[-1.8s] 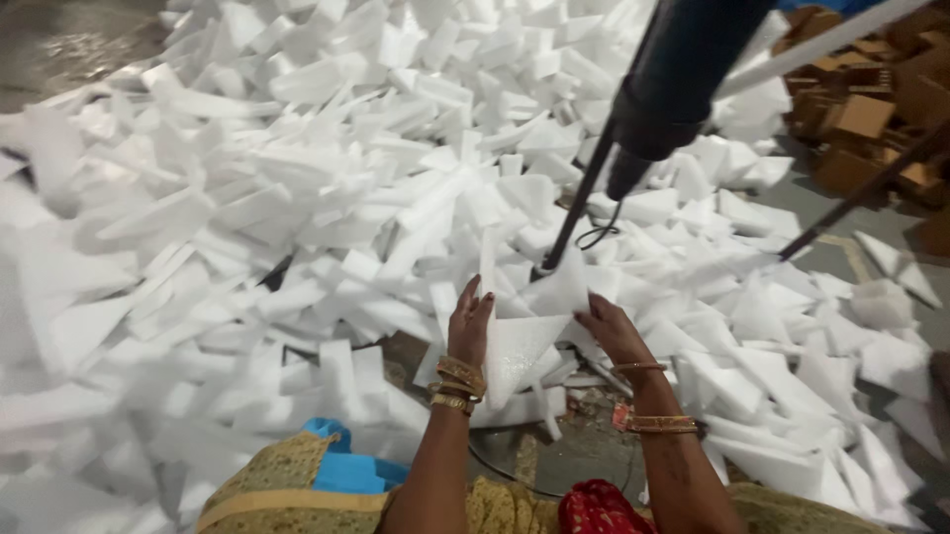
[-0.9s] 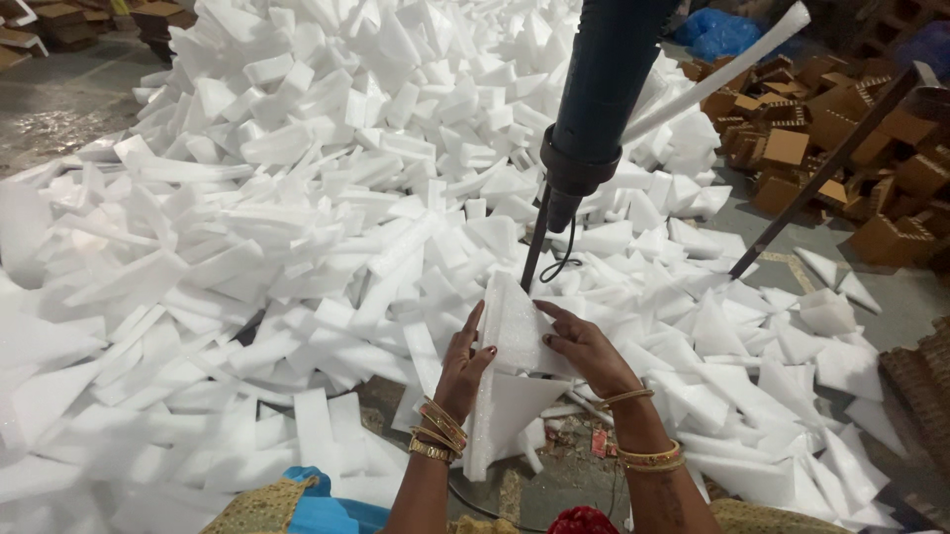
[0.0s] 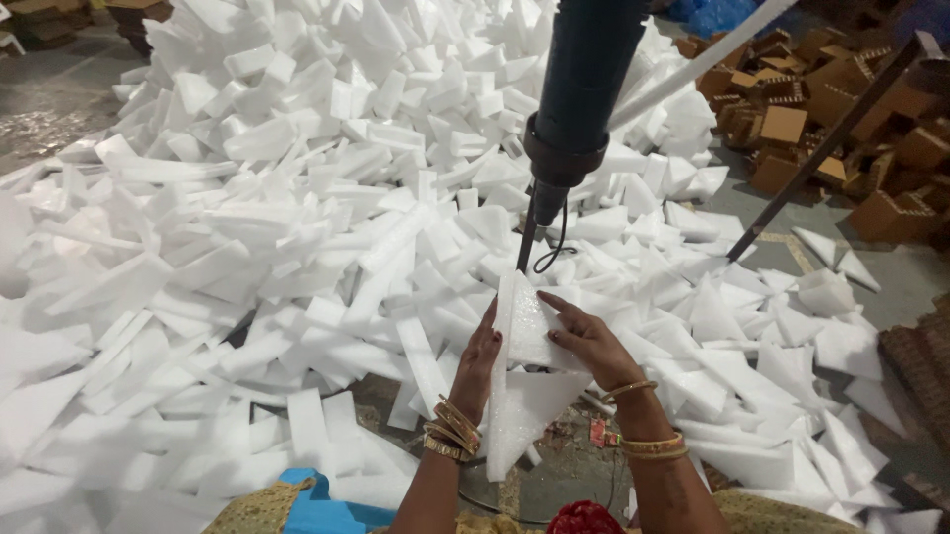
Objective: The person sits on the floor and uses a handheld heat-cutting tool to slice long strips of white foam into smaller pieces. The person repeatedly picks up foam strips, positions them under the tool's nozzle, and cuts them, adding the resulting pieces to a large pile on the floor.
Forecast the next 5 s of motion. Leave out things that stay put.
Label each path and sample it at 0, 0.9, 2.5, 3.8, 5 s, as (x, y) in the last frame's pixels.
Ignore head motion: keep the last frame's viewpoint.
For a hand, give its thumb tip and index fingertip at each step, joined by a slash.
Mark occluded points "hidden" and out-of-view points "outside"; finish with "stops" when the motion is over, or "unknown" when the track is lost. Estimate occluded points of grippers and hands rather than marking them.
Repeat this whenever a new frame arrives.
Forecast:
white foam strip with attached triangle: (514, 389) (529, 371) hidden hidden hidden
white foam triangle: (536, 329) (549, 311) hidden hidden hidden
long white foam strip: hidden hidden (489, 409) (474, 413) (485, 383)
white foam triangle: hidden hidden hidden (593, 414) (577, 362)
left hand: (500, 334)/(495, 303) (504, 314)/(503, 282) (446, 350)/(433, 337) (492, 449)/(486, 434) (469, 368)/(460, 340)
right hand: (550, 336)/(541, 296) (559, 312)/(547, 275) (698, 441)/(732, 441) (597, 404)/(617, 390) (586, 369)/(591, 359)

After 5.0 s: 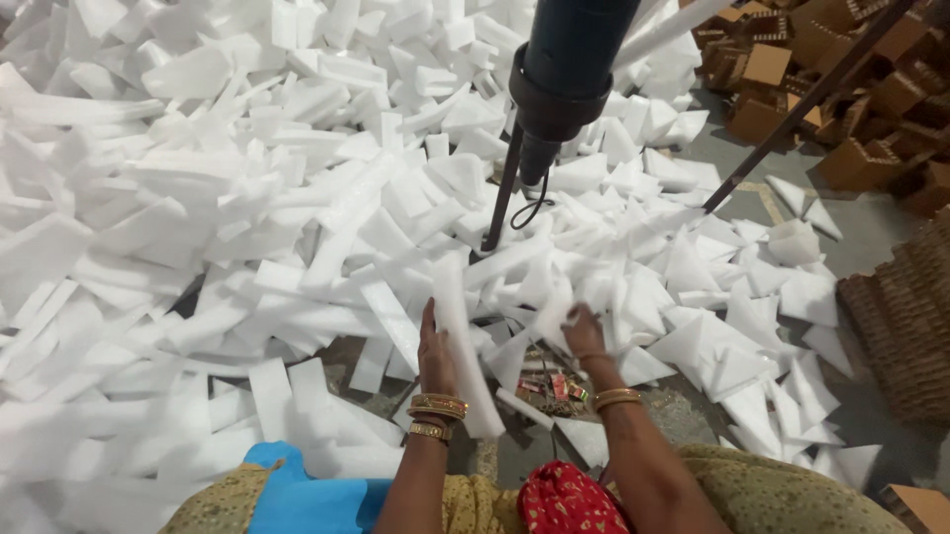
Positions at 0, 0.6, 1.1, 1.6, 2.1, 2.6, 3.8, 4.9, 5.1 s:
long white foam strip: (462, 344) (457, 347) (462, 361) (474, 358) (509, 282) (505, 327) (417, 355) (442, 371) (451, 363)
white foam triangle: (554, 316) (494, 300) (503, 306) (515, 308) (540, 244) (540, 278) (458, 348) (473, 394) (482, 387)
white foam triangle: hidden hidden hidden hidden hidden hidden hidden (538, 324) (531, 286)
left hand: (444, 328)/(433, 297) (455, 311)/(446, 281) (463, 320)/(439, 271) (473, 314)/(456, 270) (485, 209)/(515, 199) (482, 265)/(486, 233) (396, 306)/(390, 293) (442, 314)/(432, 298) (450, 309)/(441, 290)
right hand: (563, 322)/(568, 312) (518, 308)/(501, 269) (517, 310)/(503, 270) (525, 312)/(511, 266) (547, 243)/(535, 204) (553, 278)/(541, 233) (492, 327)/(488, 301) (550, 334)/(549, 307) (547, 296)/(542, 273)

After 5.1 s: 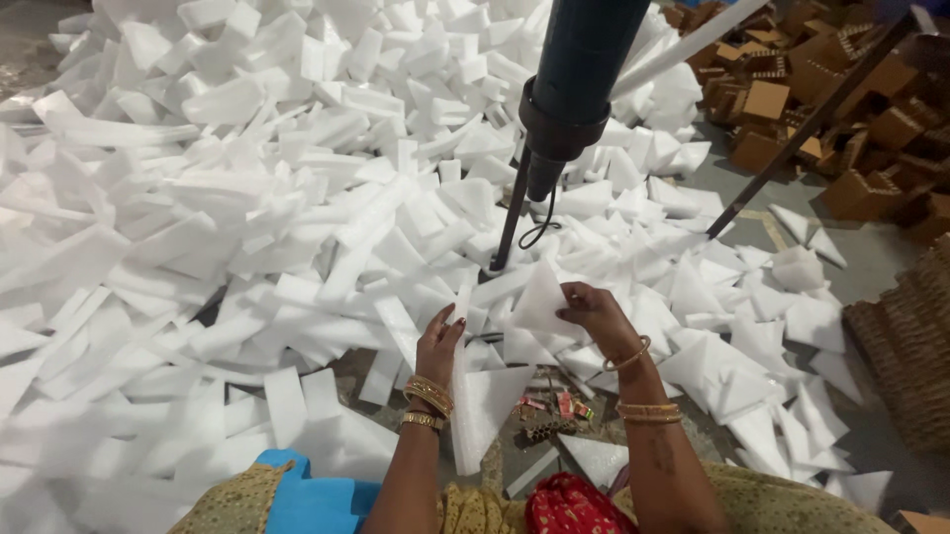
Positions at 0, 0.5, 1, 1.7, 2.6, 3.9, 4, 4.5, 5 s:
long white foam strip: (463, 377) (472, 387) (480, 388) (490, 387) (530, 278) (435, 387) (390, 387) (150, 367) outside
white foam triangle: (493, 402) (506, 413) (510, 413) (520, 413) (567, 309) (467, 411) (432, 403) (206, 374) outside
white foam triangle: (542, 304) (511, 342) (509, 340) (515, 339) (558, 239) (478, 335) (438, 333) (215, 301) outside
left hand: (463, 325)/(455, 307) (469, 322)/(468, 302) (474, 324)/(471, 299) (480, 324)/(477, 304) (506, 210)/(527, 204) (454, 307)/(447, 287) (411, 322)/(399, 304) (229, 437)/(188, 426) (438, 517)/(434, 524)
right hand: (557, 314)/(552, 292) (529, 328)/(521, 327) (518, 339)/(508, 307) (524, 342)/(513, 312) (564, 235)/(550, 211) (500, 325)/(491, 300) (502, 322)/(493, 306) (525, 349)/(519, 344) (531, 366)/(526, 361)

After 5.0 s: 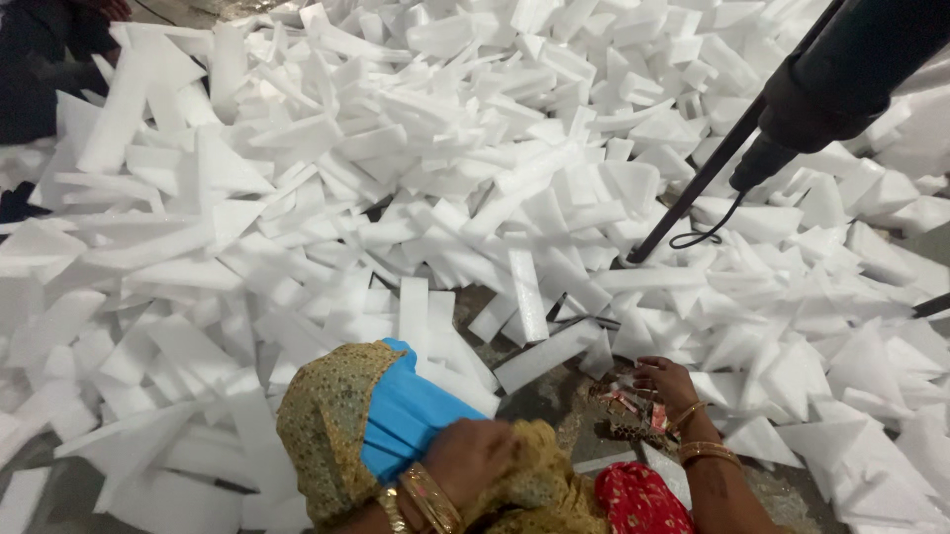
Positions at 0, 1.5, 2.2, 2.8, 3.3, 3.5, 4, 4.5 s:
long white foam strip: (548, 356) (572, 345) (620, 336) (665, 336) (670, 358) (667, 348) (678, 321) (679, 308)
white foam triangle: (668, 472) (707, 475) (696, 348) (719, 328) (737, 323) (740, 301) (750, 280) (752, 269)
left hand: (514, 450)/(507, 456) (542, 386)/(528, 350) (599, 357)/(601, 335) (660, 322)/(657, 314) (663, 356)/(667, 291) (655, 351)/(662, 280) (653, 335)/(642, 281) (655, 332)/(646, 281)
right hand: (640, 366)/(636, 360) (644, 491)/(658, 435) (696, 341)/(705, 344) (707, 315)/(719, 302) (718, 312)/(725, 292) (704, 305)/(710, 283) (679, 301)/(683, 283) (683, 302)/(685, 286)

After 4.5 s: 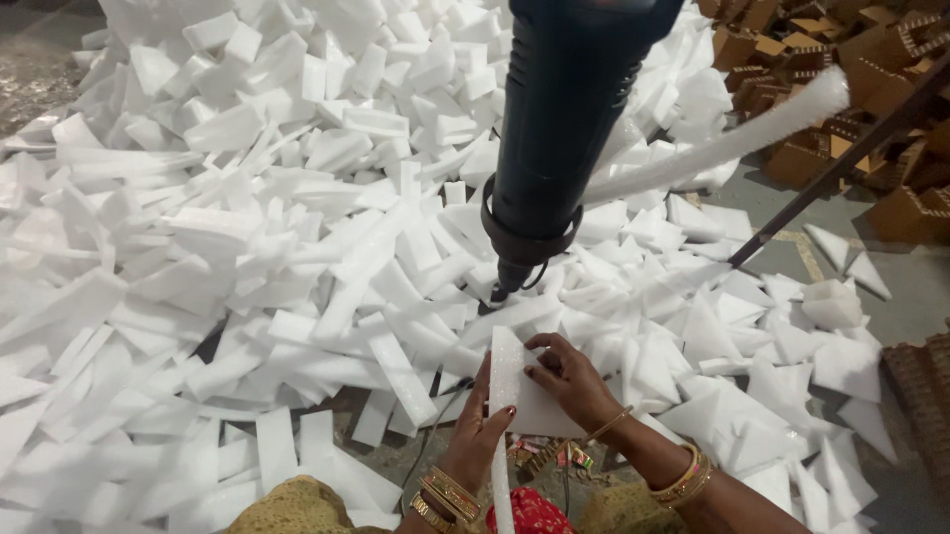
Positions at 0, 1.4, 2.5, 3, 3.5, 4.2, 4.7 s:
long white foam strip: (500, 433) (497, 429) (425, 426) (429, 413) (456, 425) (473, 435) (484, 446)
white foam triangle: (540, 400) (531, 387) (471, 440) (474, 436) (495, 445) (515, 466) (520, 469)
white foam triangle: hidden hidden hidden (554, 368) (504, 372) (524, 376) (516, 390)
left hand: (510, 414)/(492, 356) (483, 384)/(485, 350) (422, 404)/(398, 370) (430, 391)/(413, 364) (448, 396)/(430, 366) (474, 422)/(461, 365) (486, 430)/(464, 367)
right hand: (529, 369)/(529, 349) (518, 357)/(516, 333) (551, 398)/(531, 368) (554, 389)/(553, 384) (556, 388)/(556, 365) (554, 392)/(540, 348) (546, 402)/(529, 360)

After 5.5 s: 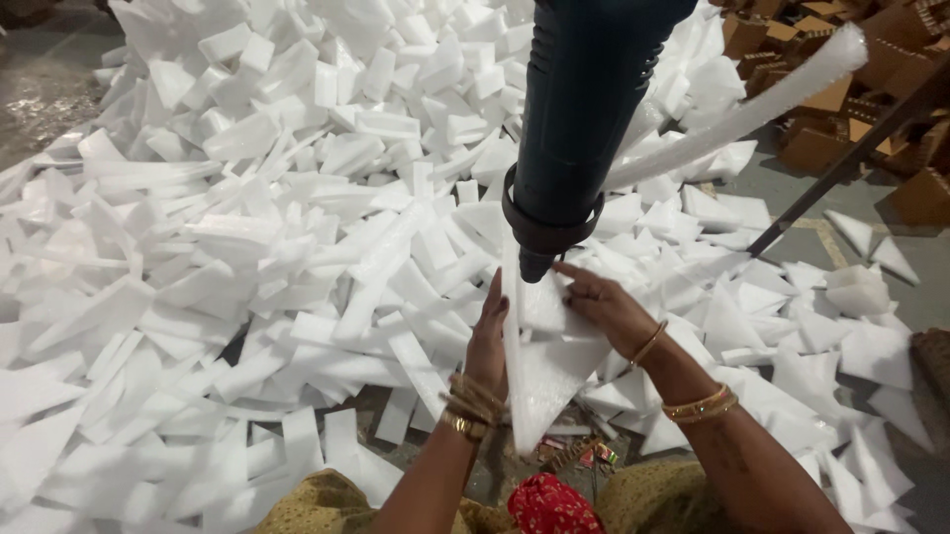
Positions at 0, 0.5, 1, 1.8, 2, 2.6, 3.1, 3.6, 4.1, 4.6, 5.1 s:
long white foam strip: (514, 338) (517, 417) (513, 432) (456, 418) (352, 405) hidden hidden hidden hidden hidden hidden
white foam triangle: (555, 378) (557, 438) (550, 448) (487, 431) (384, 426) hidden hidden hidden hidden hidden hidden
white foam triangle: (552, 306) (552, 359) (544, 369) (480, 354) (385, 357) hidden hidden hidden hidden hidden hidden
long white foam strip: hidden hidden hidden hidden hidden (258, 372) (349, 388) (430, 403) (477, 400) (500, 408) (521, 421)
white foam triangle: hidden hidden hidden hidden hidden hidden (939, 530) (939, 530) (932, 524) (909, 518) (871, 493)
left hand: (505, 298)/(504, 268) (500, 372)/(495, 332) (500, 389)/(492, 346) (472, 384)/(441, 337) (347, 371)/(314, 355) (278, 365)/(228, 377) (368, 457)/(321, 425) (447, 414)/(421, 392) (481, 409)/(467, 383) (513, 414)/(508, 380) (535, 428)/(531, 393)
right hand: (567, 303)/(552, 265) (568, 361)/(550, 315) (561, 373)/(538, 328) (553, 384)/(534, 344) (564, 403)/(542, 371) (587, 380)/(568, 350) (670, 355)/(673, 336) (703, 350)/(707, 333) (869, 490)/(892, 489) (859, 513)/outside (812, 510)/(870, 522)

